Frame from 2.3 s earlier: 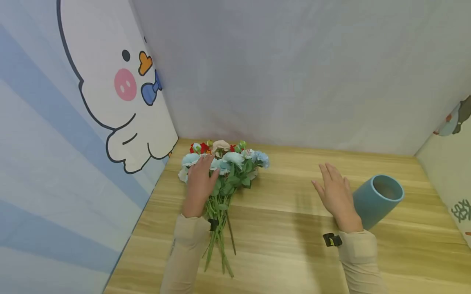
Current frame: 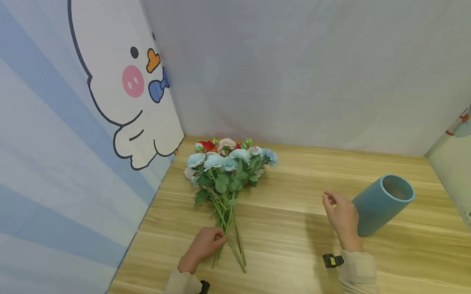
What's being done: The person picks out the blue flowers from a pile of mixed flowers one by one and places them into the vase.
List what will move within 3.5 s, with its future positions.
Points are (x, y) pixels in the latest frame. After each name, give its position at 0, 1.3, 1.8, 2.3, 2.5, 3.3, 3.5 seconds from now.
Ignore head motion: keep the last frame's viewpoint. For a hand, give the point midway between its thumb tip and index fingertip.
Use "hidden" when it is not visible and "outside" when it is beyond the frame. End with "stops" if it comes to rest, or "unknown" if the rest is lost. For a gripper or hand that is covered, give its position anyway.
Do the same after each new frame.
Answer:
light blue rose stem with leaves: (213, 186) (224, 186) (226, 184) (226, 182) (225, 184) (213, 171) (209, 168)
left hand: (223, 234) (238, 235) (234, 233) (235, 230) (235, 226) (222, 216) (218, 212)

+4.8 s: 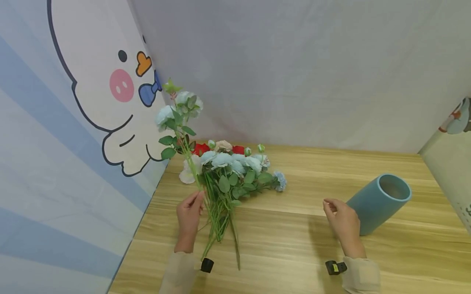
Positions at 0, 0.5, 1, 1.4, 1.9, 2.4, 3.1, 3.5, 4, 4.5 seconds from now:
light blue rose stem with leaves: (184, 144) (199, 138) (210, 139) (219, 140) (227, 138) (234, 138) (244, 137) (248, 138) (249, 143) (255, 142)
left hand: (204, 189) (212, 183) (223, 187) (232, 189) (238, 191) (243, 193) (253, 195) (257, 197) (261, 202) (263, 201)
right hand: (316, 198) (316, 198) (316, 199) (318, 200) (317, 200) (316, 201) (315, 202) (314, 203) (303, 203) (279, 207)

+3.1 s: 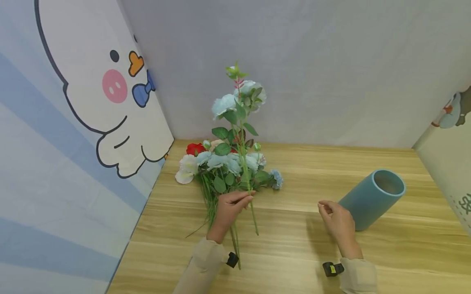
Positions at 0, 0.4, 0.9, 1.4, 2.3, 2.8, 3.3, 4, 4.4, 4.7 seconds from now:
light blue rose stem with leaves: (240, 136) (244, 137) (245, 142) (251, 141) (255, 143) (257, 144) (258, 145) (263, 142) (278, 133) (290, 124)
left hand: (249, 194) (254, 195) (258, 200) (259, 200) (264, 200) (265, 201) (266, 201) (262, 196) (257, 194) (262, 199)
right hand: (311, 199) (310, 200) (300, 201) (276, 205) (262, 207) (262, 209) (263, 210) (265, 208) (271, 203) (280, 196)

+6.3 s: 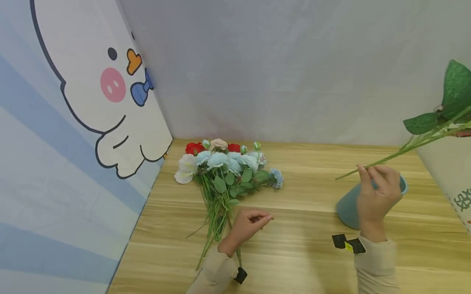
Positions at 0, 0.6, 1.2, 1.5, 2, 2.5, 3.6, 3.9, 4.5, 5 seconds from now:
light blue rose stem with leaves: (445, 129) (459, 131) (468, 150) (466, 150) (459, 146) (457, 152) (451, 148) (452, 156) (453, 168) (444, 155)
right hand: (352, 164) (381, 164) (405, 165) (408, 169) (398, 174) (388, 180) (390, 183) (389, 182) (387, 182) (378, 183)

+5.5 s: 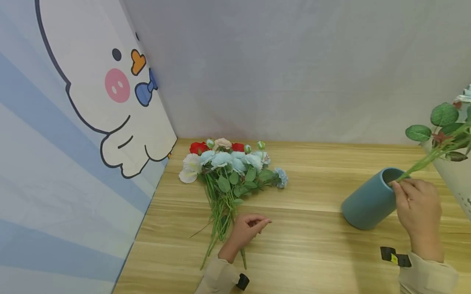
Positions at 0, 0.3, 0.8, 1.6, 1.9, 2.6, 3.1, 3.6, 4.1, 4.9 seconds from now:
light blue rose stem with leaves: (446, 143) (434, 137) (423, 139) (422, 155) stops
right hand: (382, 181) (379, 179) (378, 180) (382, 181) (384, 180) (392, 181) (387, 181) (370, 183) (356, 187) (343, 196)

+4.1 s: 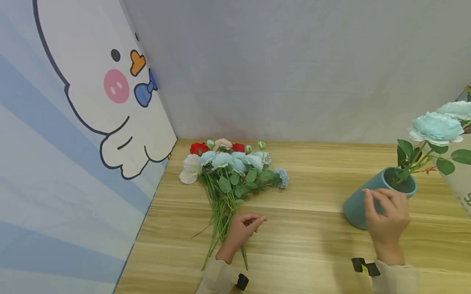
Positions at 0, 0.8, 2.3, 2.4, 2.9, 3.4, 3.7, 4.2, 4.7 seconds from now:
light blue rose stem with leaves: (224, 184) (224, 184) (224, 184) (224, 184) (224, 183) (228, 180) (229, 178) (229, 175) (228, 170)
left hand: (261, 215) (261, 216) (240, 223) (239, 223) (240, 218) (240, 216) (240, 213) (240, 210) (238, 207)
right hand: (358, 187) (345, 197) (352, 215) (352, 216) (349, 218) (349, 221) (348, 221) stops

